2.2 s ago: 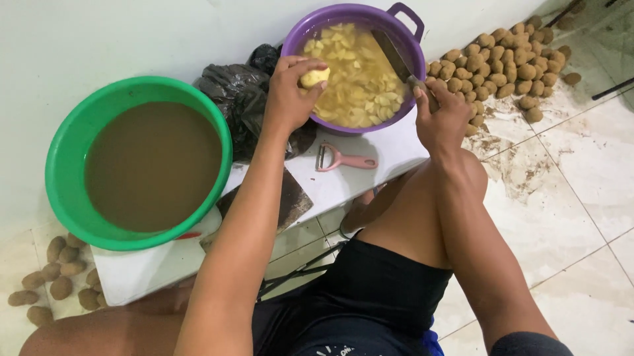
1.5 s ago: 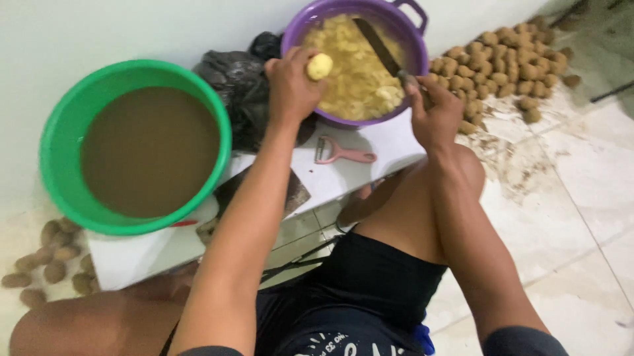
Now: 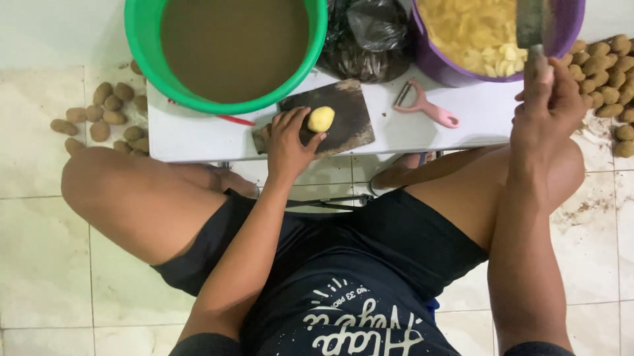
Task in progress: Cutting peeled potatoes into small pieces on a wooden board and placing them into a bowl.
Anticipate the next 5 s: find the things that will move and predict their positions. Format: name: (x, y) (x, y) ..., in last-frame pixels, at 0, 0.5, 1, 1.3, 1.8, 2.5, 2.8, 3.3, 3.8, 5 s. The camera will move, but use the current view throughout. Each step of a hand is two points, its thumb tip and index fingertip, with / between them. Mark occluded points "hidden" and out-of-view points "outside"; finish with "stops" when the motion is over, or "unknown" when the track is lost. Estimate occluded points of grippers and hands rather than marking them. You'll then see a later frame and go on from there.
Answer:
kitchen knife: (532, 35) (358, 130) (332, 134) (326, 131) (323, 131) (322, 128) stops
left hand: (324, 136)/(309, 110) (315, 129)/(306, 111) (314, 130)/(307, 110) (313, 128)/(306, 110) (309, 129)/(306, 109) (309, 127)/(303, 111) (310, 125)/(303, 110) (308, 127)/(301, 109) (308, 125)/(300, 109) (300, 136)/(310, 93)
right hand: (544, 68)/(542, 57) (366, 173)/(375, 156) (339, 172)/(348, 156) (334, 173)/(343, 156) (330, 173)/(341, 155) (330, 172)/(345, 161) (328, 170)/(343, 158) (328, 172)/(344, 155) (325, 168)/(342, 153) (327, 162)/(342, 155)

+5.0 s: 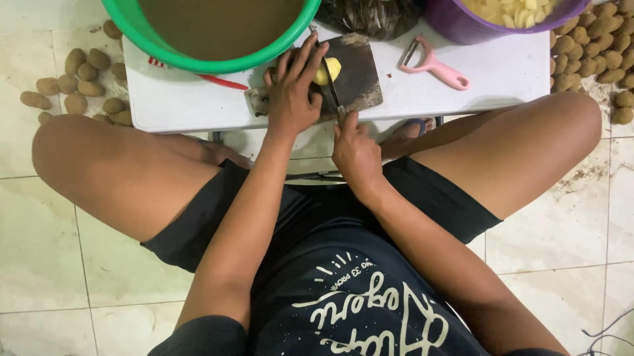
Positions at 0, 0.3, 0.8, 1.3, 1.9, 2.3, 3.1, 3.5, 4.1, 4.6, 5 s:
kitchen knife: (332, 87) (334, 85) (332, 83) (339, 84) (371, 84) (369, 83) (349, 116) (360, 104) (340, 90) stops
peeled potato: (327, 70) (328, 68) (328, 72) (341, 68) (331, 72) (328, 80) (333, 77) stops
peeled potato half: hidden hidden (317, 75) (308, 84) (309, 84) (310, 84) (309, 74) (314, 85) stops
left hand: (309, 96)/(325, 45) (306, 86)/(328, 40) (318, 91)/(311, 47) (313, 99)/(323, 65) (333, 85)/(332, 62) (331, 93)/(323, 67) (312, 85)/(307, 61) (332, 88)/(323, 69) (324, 85)/(322, 74) (312, 93)/(332, 47) (313, 91)/(331, 47)
right hand: (337, 128)/(355, 120) (337, 125)/(355, 119) (339, 131)/(355, 124) (350, 129)/(353, 123) (378, 127)/(376, 126) (377, 127)/(376, 125) (365, 156)/(371, 147) (367, 145)/(375, 138) (346, 134)/(358, 126) (346, 139)/(363, 126) (345, 138)/(364, 123)

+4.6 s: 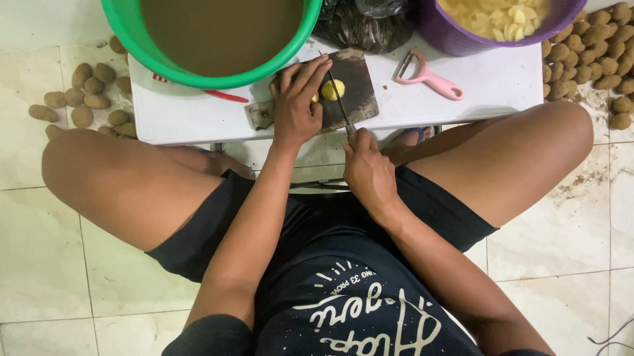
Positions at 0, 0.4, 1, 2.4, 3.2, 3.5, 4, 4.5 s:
kitchen knife: (340, 102) (340, 101) (340, 104) (359, 99) (352, 106) (354, 104) (346, 95) (344, 96)
left hand: (313, 105)/(330, 62) (313, 102)/(330, 62) (325, 93)/(329, 73) (327, 100)/(316, 80) (335, 88)/(331, 69) (333, 86)/(327, 70) (327, 82)/(327, 75) (326, 85)/(326, 78)
right hand: (346, 148)/(362, 135) (345, 147)/(363, 132) (346, 146)/(360, 137) (364, 139)/(372, 133) (357, 148)/(364, 142) (356, 146)/(365, 139) (350, 141)/(361, 131) (347, 141)/(360, 131)

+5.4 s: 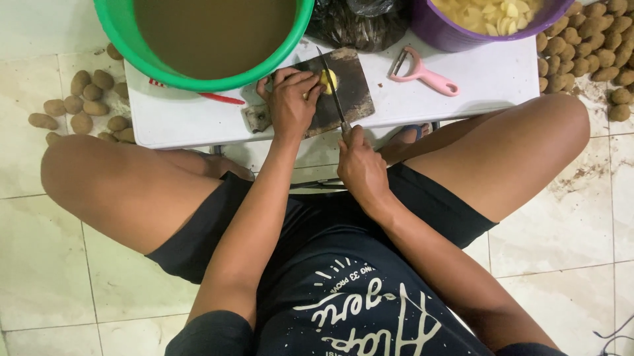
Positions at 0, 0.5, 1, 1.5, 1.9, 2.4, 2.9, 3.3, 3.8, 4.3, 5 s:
kitchen knife: (335, 97) (333, 100) (334, 101) (337, 108) (354, 107) (368, 102) (334, 112) (323, 112) (322, 116) (321, 115) (324, 107)
left hand: (319, 84)/(319, 77) (320, 84)/(321, 73) (322, 85)/(321, 74) (323, 87)/(322, 74) (325, 94)/(320, 77) (306, 97)/(304, 74) (315, 111)/(300, 93) (308, 109)/(304, 96) (302, 110)/(307, 73) (298, 108)/(306, 78) (307, 101)/(297, 93)
right hand: (341, 144)/(357, 130) (339, 146)/(356, 133) (340, 144)/(357, 131) (342, 152)/(353, 145) (357, 150)/(365, 140) (367, 145)/(377, 134) (344, 160)/(354, 147) (333, 156)/(344, 144) (330, 159)/(342, 146) (328, 157)/(342, 145) (334, 155)/(343, 141)

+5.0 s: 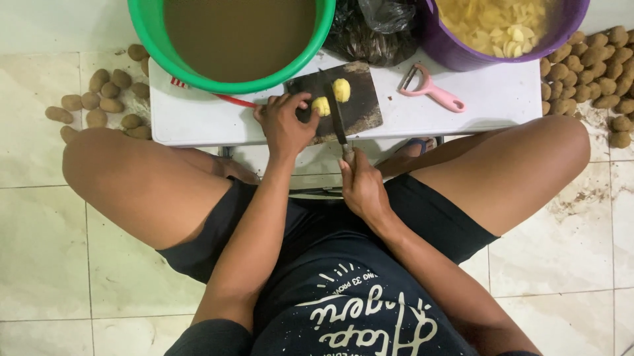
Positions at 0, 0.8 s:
kitchen knife: (336, 115) (351, 116)
left hand: (319, 108)/(310, 100) (335, 112)/(325, 93)
right hand: (342, 162)/(352, 149) (356, 161)/(365, 150)

